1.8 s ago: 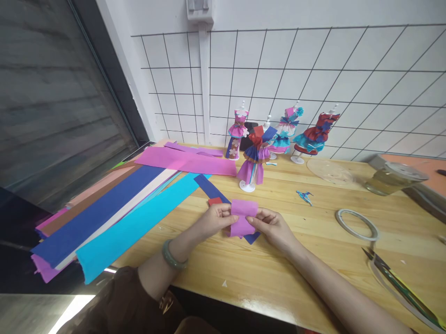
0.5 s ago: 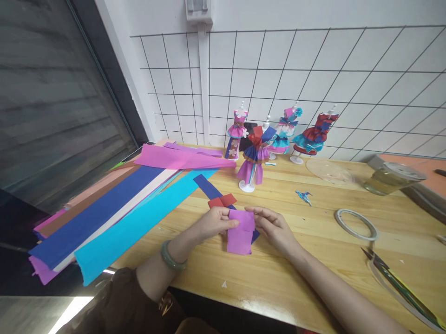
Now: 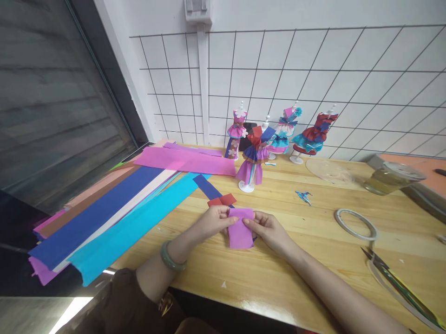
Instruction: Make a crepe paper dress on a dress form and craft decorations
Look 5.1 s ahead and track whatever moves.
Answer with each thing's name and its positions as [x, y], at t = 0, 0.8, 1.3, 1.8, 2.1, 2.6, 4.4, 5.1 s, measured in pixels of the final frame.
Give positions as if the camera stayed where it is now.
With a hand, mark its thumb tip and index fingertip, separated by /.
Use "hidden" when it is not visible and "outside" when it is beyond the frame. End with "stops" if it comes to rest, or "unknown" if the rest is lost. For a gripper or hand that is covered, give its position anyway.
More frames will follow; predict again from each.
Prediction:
small magenta crepe paper piece: [240, 228] [238, 230] [241, 226] [243, 231] [241, 228] [239, 229] [235, 226] [232, 220]
yellow and black thread snips: [397, 283] [397, 283] [397, 283] [397, 283] [397, 283] [397, 283] hidden [269, 221]
left hand: [240, 219]/[241, 217] [238, 213]/[240, 220] [241, 221]/[243, 217] [240, 224]/[242, 222] [234, 216]/[240, 220] [242, 232]/[242, 215] [240, 230]/[242, 226] [238, 223]/[238, 217]
right hand: [244, 221]/[242, 224] [244, 220]/[245, 225] [244, 226]/[244, 223] [249, 225]/[246, 225] [253, 225]/[244, 224] [244, 226]/[243, 211] outside [252, 228]/[252, 220]

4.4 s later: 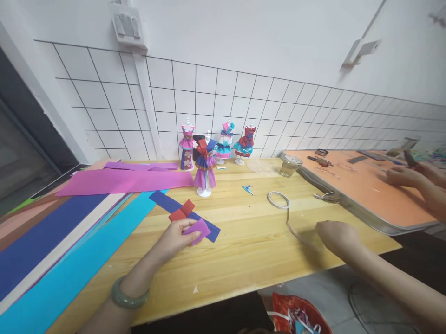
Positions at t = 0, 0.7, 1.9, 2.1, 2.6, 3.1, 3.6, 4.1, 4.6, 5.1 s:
yellow and black thread snips: hidden [222, 216] [212, 213] [213, 213] [216, 209] stops
left hand: [202, 232]/[205, 229] [200, 227]/[200, 222] [201, 225]/[203, 224] [200, 225]/[204, 222] [202, 226]/[202, 226] [203, 227]/[202, 225] [206, 229]/[204, 229] stops
right hand: [328, 230]/[323, 236] [210, 227]/[211, 220] [200, 225]/[201, 229] [199, 225]/[197, 226] [201, 224]/[201, 212] [200, 226]/[200, 213] [201, 225]/[199, 212] [199, 225]/[198, 213] [200, 225]/[197, 213] [203, 220]/[200, 211]

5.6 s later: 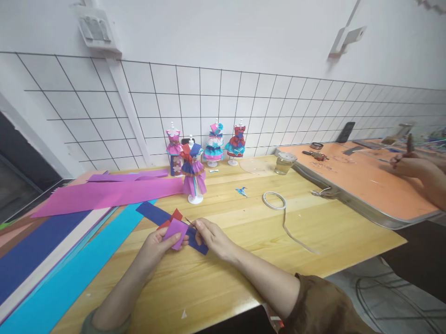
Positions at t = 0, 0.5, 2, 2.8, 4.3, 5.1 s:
small magenta crepe paper piece: [176, 233] [169, 229] [177, 236] [177, 236] [178, 238] [173, 241]
yellow and black thread snips: [193, 225] [189, 225] [190, 233] stops
left hand: [184, 233]/[186, 231] [177, 227]/[179, 225] [183, 235]/[188, 233] [183, 236]/[188, 232] [181, 233]/[187, 229] [178, 236]/[183, 234]
right hand: [197, 222]/[189, 233] [194, 225]/[195, 236] [192, 231]/[195, 242] [191, 231]/[194, 243] [192, 233]/[191, 243] [191, 231]/[197, 246]

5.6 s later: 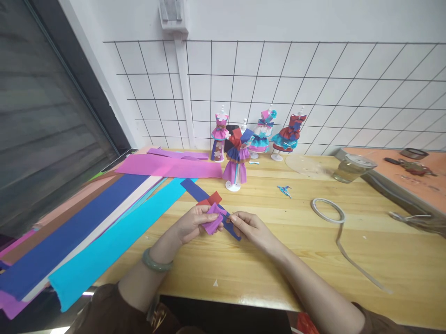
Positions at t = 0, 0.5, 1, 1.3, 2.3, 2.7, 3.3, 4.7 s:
small magenta crepe paper piece: [214, 218] [219, 221] [220, 222] [220, 222] [216, 219] [216, 222] [216, 220] [219, 228]
yellow and black thread snips: [229, 218] [228, 218] [227, 217] [227, 217] [238, 221] [236, 227] [238, 222] [238, 214]
left hand: [219, 216]/[225, 214] [224, 218]/[229, 215] [226, 218]/[229, 220] [226, 219]/[229, 219] [221, 215]/[224, 203] [223, 217]/[224, 217] [222, 214]/[225, 215] [227, 223]/[227, 229]
right hand: [232, 216]/[235, 232] [229, 217]/[230, 229] [228, 216]/[226, 226] [228, 215]/[226, 227] [235, 210]/[226, 216] [232, 216]/[222, 211] [236, 210]/[225, 208] [226, 220]/[228, 221]

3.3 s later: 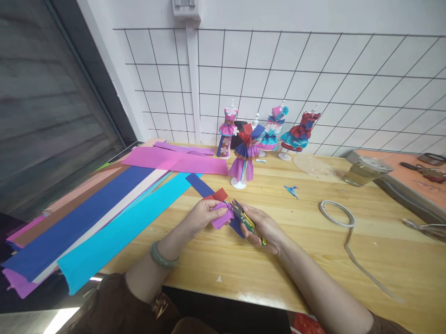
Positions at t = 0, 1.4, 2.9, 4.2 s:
yellow and black thread snips: [245, 220] [245, 211] [244, 214] [246, 209]
left hand: [229, 210]/[231, 212] [233, 220]/[232, 225] [233, 218]/[232, 222] [231, 214]/[230, 197]
right hand: [243, 207]/[231, 204] [233, 217]/[233, 218] [235, 218]/[228, 216] [233, 217]/[234, 201]

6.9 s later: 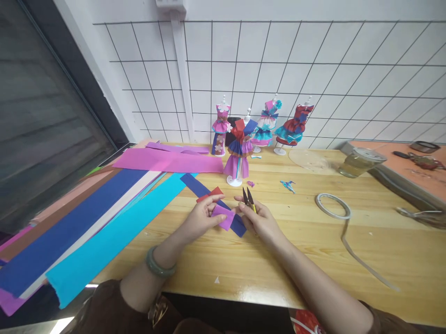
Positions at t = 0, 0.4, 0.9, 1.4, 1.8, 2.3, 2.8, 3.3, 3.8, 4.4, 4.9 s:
small magenta crepe paper piece: [223, 217] [222, 217] [224, 208] [227, 219] [224, 212] [218, 209] [218, 210] [229, 235] [194, 196] [190, 193] [190, 193]
yellow and black thread snips: [249, 202] [244, 207] [247, 204] [246, 205] [246, 205] [235, 211] [234, 213] [241, 202] [230, 189] [212, 191] [212, 190]
small red crepe paper piece: [211, 194] [211, 194] [211, 194] [211, 194] [211, 194] [211, 194] [211, 194] [211, 194] [211, 194] [188, 207] [188, 210]
left hand: [228, 217]/[226, 197] [228, 216]/[225, 196] [225, 208]/[226, 207] [230, 219]/[227, 218] [227, 212]/[230, 207] [223, 208]/[226, 205] [223, 209]/[226, 206] [231, 236]/[234, 238] [198, 195]/[201, 193] [192, 190]/[195, 187] [192, 191]/[194, 187]
right hand: [239, 204]/[234, 199] [230, 218]/[232, 201] [233, 211]/[235, 197] [232, 214]/[233, 199] [230, 213]/[233, 199] [237, 205]/[239, 231] [235, 209]/[230, 222] [239, 203]/[233, 210] [223, 197]/[223, 188] [210, 201]/[210, 187] [208, 204]/[208, 189]

